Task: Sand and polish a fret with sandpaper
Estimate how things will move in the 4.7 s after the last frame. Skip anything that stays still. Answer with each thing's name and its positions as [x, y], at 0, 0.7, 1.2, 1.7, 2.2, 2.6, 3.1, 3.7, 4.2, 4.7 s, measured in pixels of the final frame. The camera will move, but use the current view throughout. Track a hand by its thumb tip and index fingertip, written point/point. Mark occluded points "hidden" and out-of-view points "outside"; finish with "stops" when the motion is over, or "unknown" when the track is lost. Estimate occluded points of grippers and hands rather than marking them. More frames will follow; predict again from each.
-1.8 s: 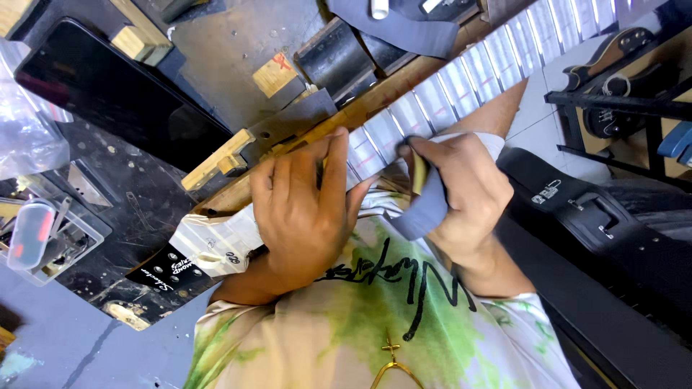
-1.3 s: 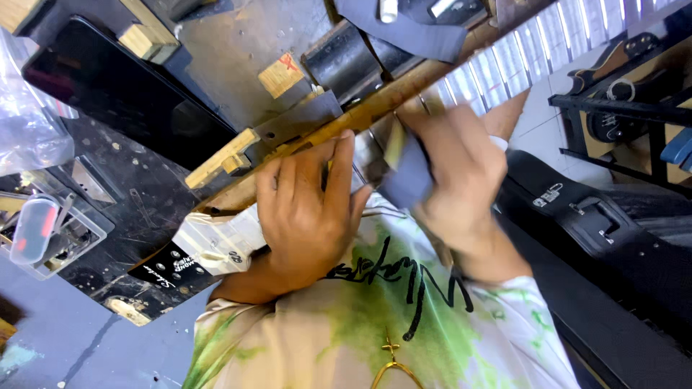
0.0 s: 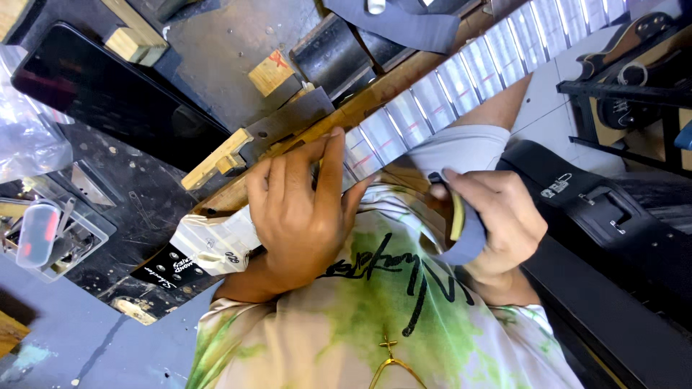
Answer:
grey sandpaper strip with yellow backing: [468, 227] [414, 201] [430, 206] [390, 171] [381, 143] [389, 158] [454, 249] [467, 280] [442, 204] [408, 193]
left hand: [373, 179]/[338, 134] [369, 182]/[338, 135] [368, 179]/[339, 130] [366, 181]/[340, 132] [365, 185]/[339, 129] [349, 175]/[341, 133] [394, 195]/[364, 147] [414, 255]/[417, 245] [318, 174]/[303, 163] [323, 178]/[306, 160]
right hand: [424, 189]/[447, 174] [404, 162]/[420, 155] [435, 163]/[435, 152] [387, 138]/[397, 123] [369, 109]/[386, 86] [380, 131]/[398, 106] [415, 237]/[430, 204] [416, 240]/[425, 235] [407, 152]/[416, 141] [391, 163]/[406, 138]

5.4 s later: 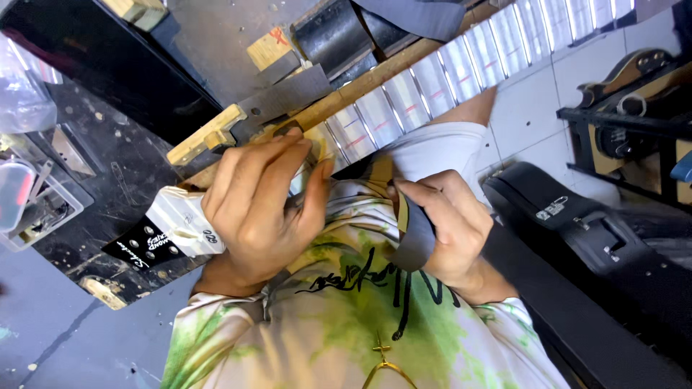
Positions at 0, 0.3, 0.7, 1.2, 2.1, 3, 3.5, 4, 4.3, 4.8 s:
grey sandpaper strip with yellow backing: [415, 232] [409, 260] [391, 294] [383, 272] [385, 222] [386, 210] [392, 219] [394, 214] [400, 214] [400, 208]
left hand: [317, 155]/[308, 147] [325, 178]/[312, 163] [336, 285]/[340, 269] [339, 267]/[342, 255] [349, 230]/[349, 221] [379, 258]/[382, 252] [379, 254]/[383, 269] [379, 258]/[380, 273] [380, 260]/[381, 269] [371, 258]/[381, 250]
right hand: [387, 224]/[399, 184] [368, 228]/[375, 212] [361, 278]/[354, 275] [378, 250]/[364, 255] [417, 223]/[411, 214] [387, 239]/[385, 225] [394, 246]/[387, 226] [393, 243]/[386, 220] [392, 241]/[388, 223] [380, 231]/[387, 219]

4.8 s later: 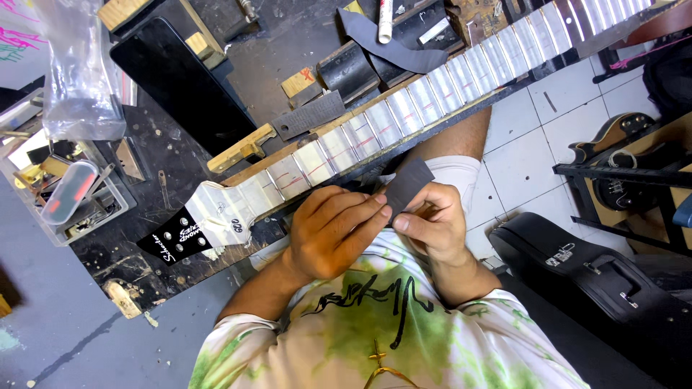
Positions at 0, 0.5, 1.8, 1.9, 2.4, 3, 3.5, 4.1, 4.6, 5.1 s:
grey sandpaper strip with yellow backing: [407, 188] [409, 182] [396, 252] [400, 257] [401, 243] [417, 200] [379, 168] [369, 161] [375, 169] [375, 169]
left hand: [382, 214]/[391, 213] [371, 220]/[377, 212] [350, 222]/[365, 223] [346, 219]/[363, 224] [357, 202]/[365, 218] [336, 167]/[310, 129] [335, 169]/[312, 132] [331, 167]/[316, 134] [338, 171]/[316, 135] [341, 169]/[316, 135]
right hand: [389, 221]/[395, 209] [408, 251]/[390, 219] [383, 235]/[375, 218] [386, 235]/[375, 220] [384, 225]/[374, 216] [386, 159]/[401, 150] [366, 137]/[383, 124] [366, 138]/[377, 126] [372, 142]/[381, 132] [370, 151]/[388, 131]

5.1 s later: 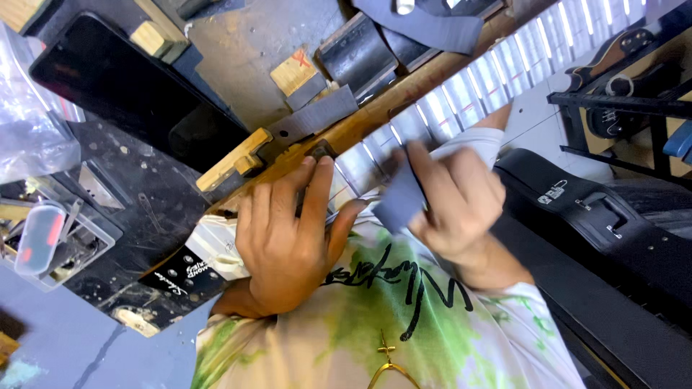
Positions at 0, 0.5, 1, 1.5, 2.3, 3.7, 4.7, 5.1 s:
grey sandpaper strip with yellow backing: [401, 198] [400, 203] [400, 193] [381, 172] [415, 217] [437, 223] [400, 200] [405, 212]
right hand: [396, 179]/[412, 146] [398, 176]/[409, 152] [392, 176]/[408, 147] [381, 166]/[398, 130] [410, 180]/[420, 158] [408, 184]/[420, 173] [401, 194]/[412, 147] [404, 178]/[415, 156]

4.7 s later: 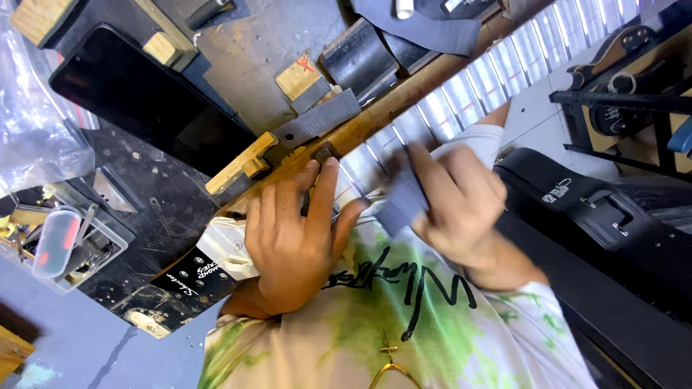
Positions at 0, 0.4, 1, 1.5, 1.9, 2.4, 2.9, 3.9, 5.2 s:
grey sandpaper strip with yellow backing: [402, 199] [408, 210] [365, 160] [365, 162] [364, 160] [366, 161] [451, 222] [419, 205] [413, 191]
right hand: [403, 193]/[413, 147] [406, 178]/[416, 156] [402, 135]/[385, 111] [406, 141]/[388, 115] [396, 129]/[386, 114] [409, 141]/[388, 114] [414, 210]/[442, 171] [409, 170]/[427, 153] [400, 153]/[414, 143]

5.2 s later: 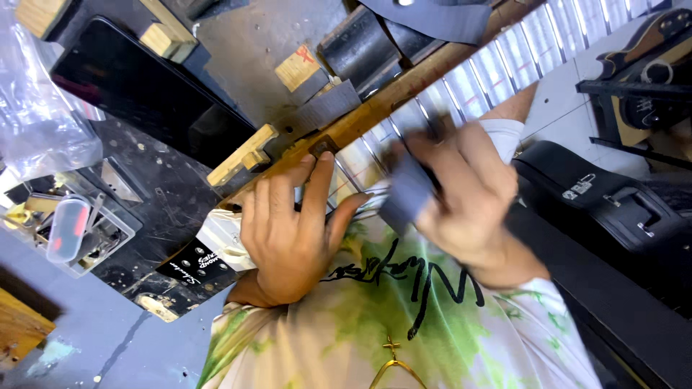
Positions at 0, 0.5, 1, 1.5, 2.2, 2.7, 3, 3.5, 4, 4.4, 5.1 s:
grey sandpaper strip with yellow backing: [405, 192] [373, 158] [385, 178] [419, 209] [397, 183] [420, 206] [402, 184] [415, 203] [374, 170] [468, 233] [374, 156]
left hand: [366, 200]/[327, 157] [363, 202]/[327, 159] [353, 210]/[328, 159] [365, 200]/[327, 161] [360, 203]/[327, 159] [367, 199]/[328, 158] [362, 203]/[328, 160] [365, 200]/[328, 161] [356, 209]/[328, 159] [367, 199]/[329, 156] [360, 204]/[329, 157]
right hand: [393, 154]/[408, 143] [399, 132]/[387, 113] [386, 152]/[394, 122] [402, 177]/[418, 155] [395, 149]/[399, 125] [408, 159]/[419, 145] [401, 160]/[408, 128] [402, 169]/[415, 147] [382, 142]/[387, 121] [427, 190]/[449, 168] [392, 125]/[387, 100]

